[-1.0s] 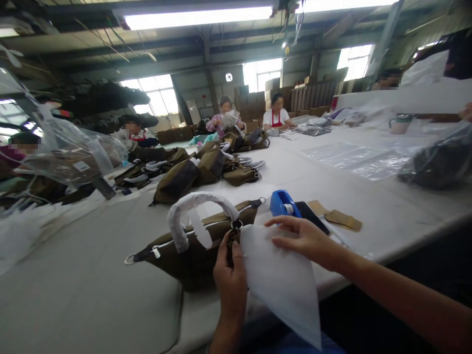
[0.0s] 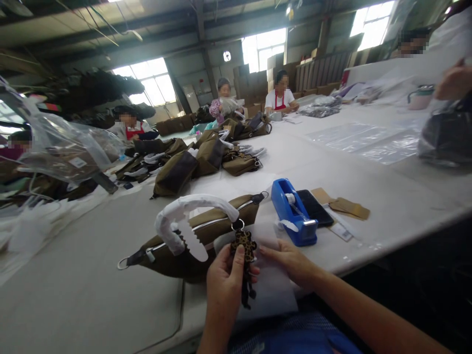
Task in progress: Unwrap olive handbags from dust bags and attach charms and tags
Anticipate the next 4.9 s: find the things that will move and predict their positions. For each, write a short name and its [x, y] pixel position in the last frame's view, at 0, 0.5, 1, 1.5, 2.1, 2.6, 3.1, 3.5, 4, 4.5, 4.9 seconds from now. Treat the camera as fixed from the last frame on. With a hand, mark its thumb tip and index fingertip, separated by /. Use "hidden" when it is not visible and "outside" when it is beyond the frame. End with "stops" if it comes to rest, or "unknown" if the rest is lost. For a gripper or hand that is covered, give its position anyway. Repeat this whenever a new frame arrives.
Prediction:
white wrapping sheet: [265, 270] [255, 256] [254, 278] [256, 273] [247, 268] [240, 251] [240, 244] [240, 280] [239, 268] [237, 263] [238, 261]
knotted tassel charm: [244, 258] [247, 257] [253, 260] [252, 255] [239, 248] hidden hidden hidden hidden hidden hidden
piece of clear tape: hidden hidden hidden hidden hidden hidden hidden hidden hidden [296, 204] [309, 217]
left hand: [246, 245]/[248, 248] [246, 250]/[251, 257] [236, 259]/[243, 253] [244, 252]/[246, 250] [242, 256]/[236, 241] [234, 260]/[226, 237] [243, 255]/[232, 233] [231, 262]/[229, 245] [243, 249]/[240, 247] [242, 246]/[239, 244] [242, 246]/[238, 243]
right hand: [260, 248]/[253, 252] [245, 242]/[241, 239] [246, 240]/[239, 234] unknown

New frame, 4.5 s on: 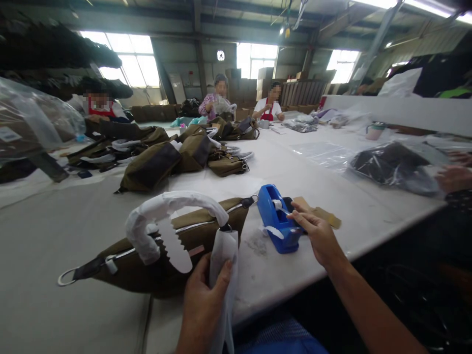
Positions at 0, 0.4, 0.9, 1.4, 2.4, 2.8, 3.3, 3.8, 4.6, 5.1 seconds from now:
white wrapping sheet: [223, 277] [224, 275] [224, 274] [223, 276] [222, 287] [222, 286] [226, 287] [229, 293] [230, 293] [226, 293]
piece of clear tape: [285, 212] [298, 227] [303, 230] [305, 244] [227, 247] [230, 248] [234, 252] hidden hidden hidden
left hand: [231, 258]/[226, 254] [230, 258]/[224, 253] [231, 258]/[224, 254] [231, 258]/[223, 254] [230, 261]/[228, 253] [227, 267]/[228, 257] [234, 264]/[229, 255] [233, 257]/[229, 254] [219, 270]/[225, 262] [232, 308]/[223, 296]
right hand: [292, 212]/[286, 216] [305, 235]/[301, 232] [313, 238]/[308, 235] [304, 246]/[301, 253] [228, 244]/[236, 255] [231, 245]/[242, 267] [244, 251]/[240, 223] [244, 280]/[238, 262] [238, 302]/[239, 317] [285, 243]/[278, 237]

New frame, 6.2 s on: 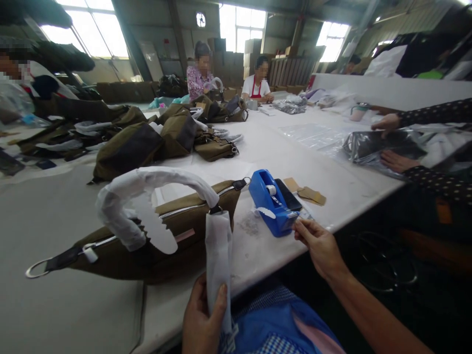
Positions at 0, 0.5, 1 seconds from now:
white wrapping sheet: [219, 267] [221, 267] [222, 277]
piece of clear tape: [295, 221] [250, 283] [222, 286]
left hand: [224, 281]/[217, 273] [225, 287]/[217, 276] [229, 296]/[219, 280]
right hand: [295, 222]/[294, 223] [252, 279]/[253, 282] [222, 283]/[230, 282]

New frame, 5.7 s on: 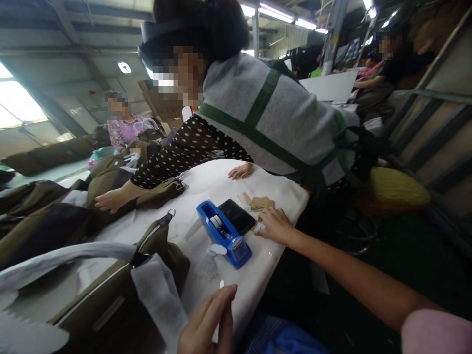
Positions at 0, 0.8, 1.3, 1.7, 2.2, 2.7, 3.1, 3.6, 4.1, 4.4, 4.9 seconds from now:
olive handbag: [114, 310] [114, 310] [114, 310] [114, 310] [107, 339] outside outside outside stops
brown barcode tag: [260, 228] [276, 214] [276, 241] outside outside outside outside outside outside outside outside
left hand: [225, 307]/[236, 292] [258, 240]/[245, 208] [230, 294]/[236, 303] outside outside outside outside outside outside outside outside
right hand: [256, 232]/[259, 222] [276, 221]/[270, 216] [275, 252]/[264, 245] outside [95, 334]/[119, 324] outside outside outside outside outside outside

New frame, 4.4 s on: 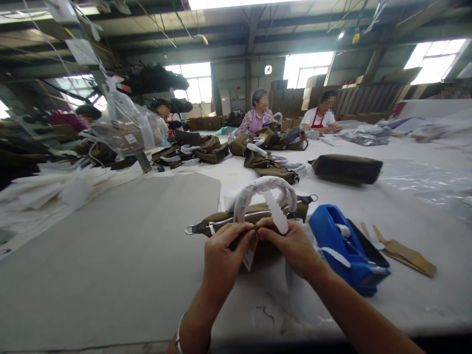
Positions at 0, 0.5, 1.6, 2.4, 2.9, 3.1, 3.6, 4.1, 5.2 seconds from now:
olive handbag: [252, 236] [252, 236] [252, 236] [252, 236] [254, 239] [265, 264] [265, 260] [261, 250] [290, 247]
white wrapping sheet: [301, 280] [301, 280] [301, 280] [301, 280] [289, 264] [296, 271] [254, 219] [262, 237] [331, 214]
brown barcode tag: [250, 252] [253, 251] [251, 255] [252, 255] [253, 259] [251, 257] [245, 242] [239, 229] [250, 230]
left hand: [252, 232]/[255, 227] [248, 233]/[252, 226] [246, 236]/[248, 221] [246, 236]/[247, 225] [217, 238]/[215, 224] [215, 240]/[215, 241] [256, 241]/[255, 220] [263, 262]/[259, 235] [256, 225]/[252, 206]
right hand: [256, 231]/[256, 231] [257, 229]/[256, 223] [260, 231]/[256, 233] [265, 233]/[260, 231] [298, 217]/[299, 200] [294, 217]/[293, 208] [264, 241]/[264, 213] [265, 256]/[264, 230] [301, 244]/[292, 222]

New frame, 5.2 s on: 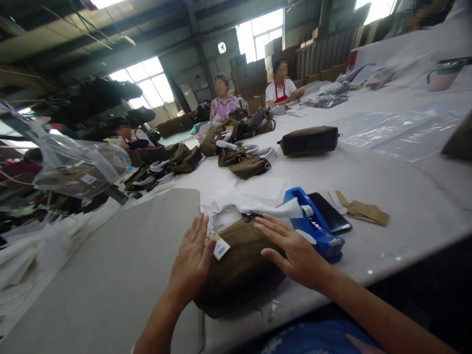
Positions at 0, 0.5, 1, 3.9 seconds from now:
olive handbag: [240, 267] [240, 253] [323, 147] [346, 146]
white wrapping sheet: [284, 210] [267, 202] [403, 94] hidden
brown barcode tag: [219, 247] [203, 247] [279, 108] hidden
right hand: [261, 250]/[253, 227] [263, 243]/[266, 223] [400, 150]/[422, 121] [254, 213]/[252, 193]

